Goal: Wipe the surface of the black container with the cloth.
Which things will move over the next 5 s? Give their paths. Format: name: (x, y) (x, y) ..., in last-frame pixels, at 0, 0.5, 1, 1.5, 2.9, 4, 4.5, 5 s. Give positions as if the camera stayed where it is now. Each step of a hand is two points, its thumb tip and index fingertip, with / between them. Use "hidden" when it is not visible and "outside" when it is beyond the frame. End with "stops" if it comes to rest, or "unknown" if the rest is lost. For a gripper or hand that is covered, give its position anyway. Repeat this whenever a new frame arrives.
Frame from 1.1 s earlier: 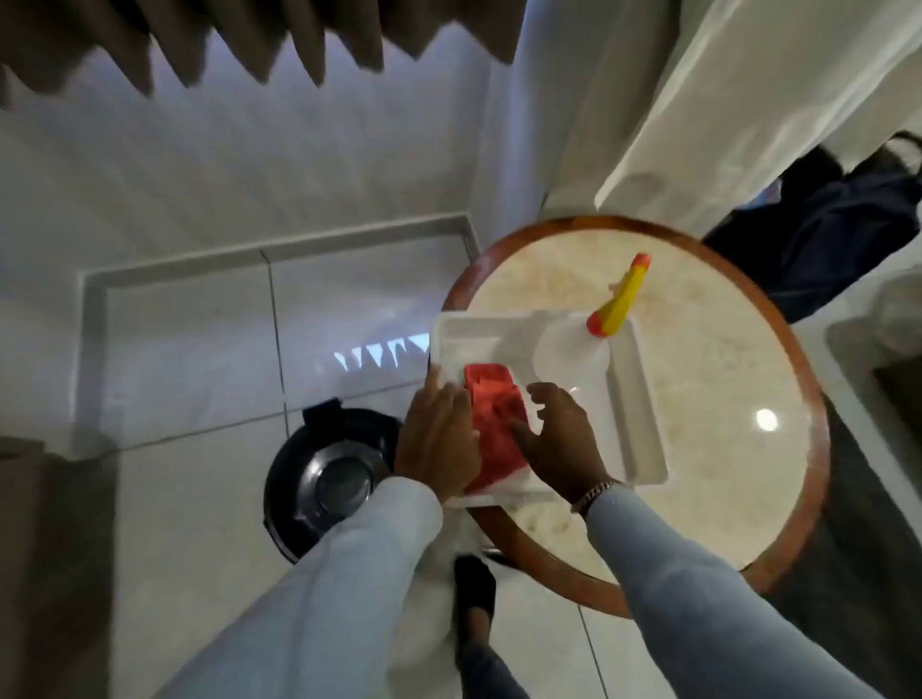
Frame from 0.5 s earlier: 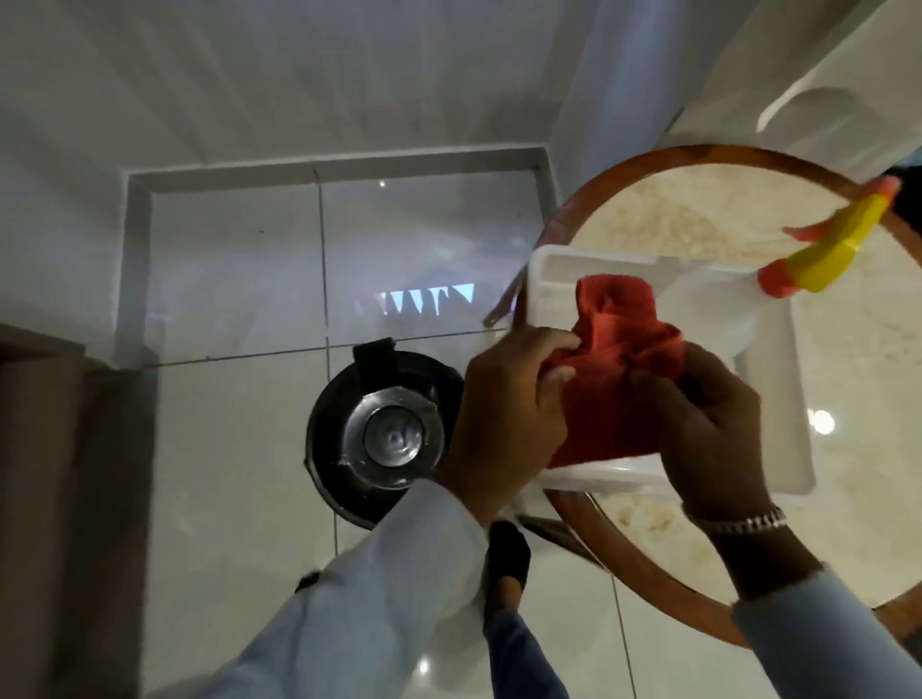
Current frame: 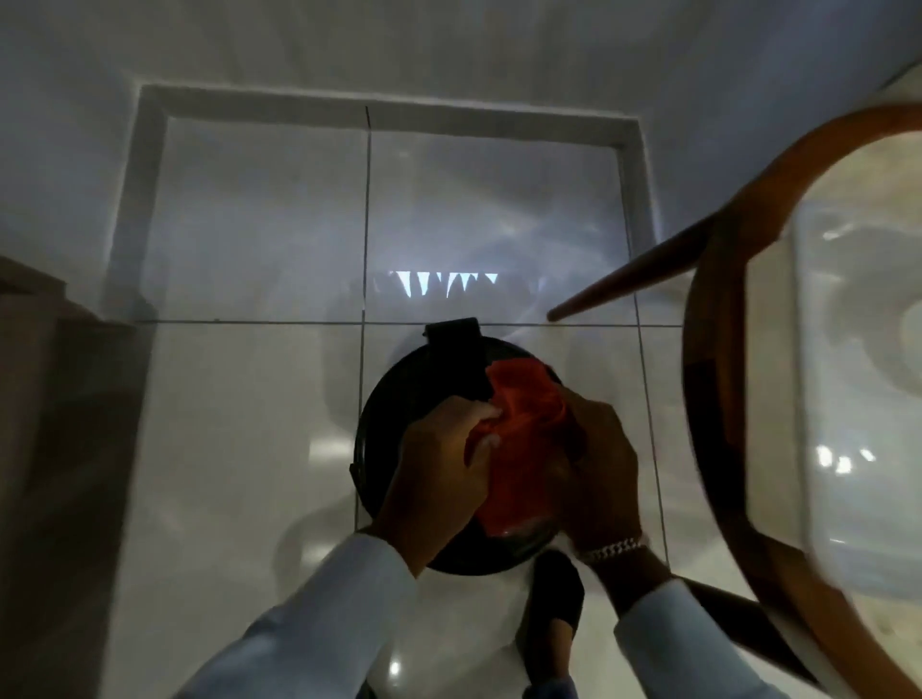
red cloth: (519, 444) (486, 411) (475, 420) (505, 424) (460, 487) (423, 404) (431, 509) (438, 418)
left hand: (491, 434)/(497, 408) (446, 513)/(441, 372) (443, 514)/(438, 373) (443, 514)/(438, 373) (441, 478)/(421, 372) (447, 421)/(434, 368) (484, 514)/(430, 487) (502, 440)/(460, 382)
right hand: (548, 425)/(544, 400) (434, 432)/(482, 374) (453, 455)/(456, 410) (489, 461)/(490, 418) (501, 404)/(493, 370) (497, 417)/(493, 374) (500, 413)/(494, 374) (515, 399)/(500, 373)

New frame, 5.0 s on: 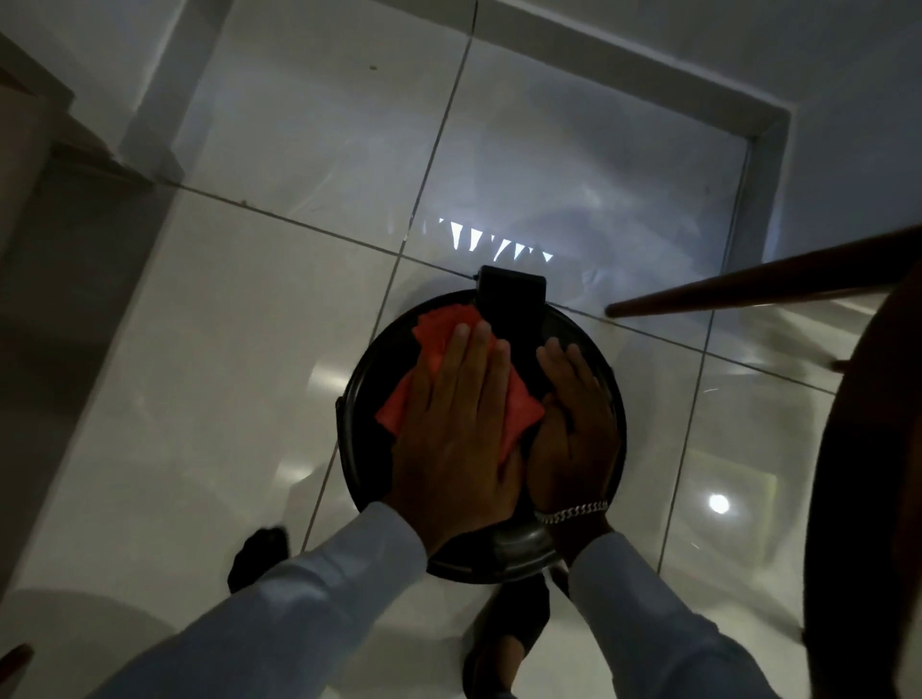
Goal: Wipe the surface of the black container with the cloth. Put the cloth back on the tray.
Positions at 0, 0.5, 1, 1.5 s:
red cloth: (458, 382) (464, 406) (529, 474) hidden
left hand: (526, 433)/(496, 348) (428, 429)/(440, 366) (424, 426)/(442, 367) unknown
right hand: (558, 390)/(547, 352) (429, 434)/(469, 375) (524, 540)/(526, 474) unknown

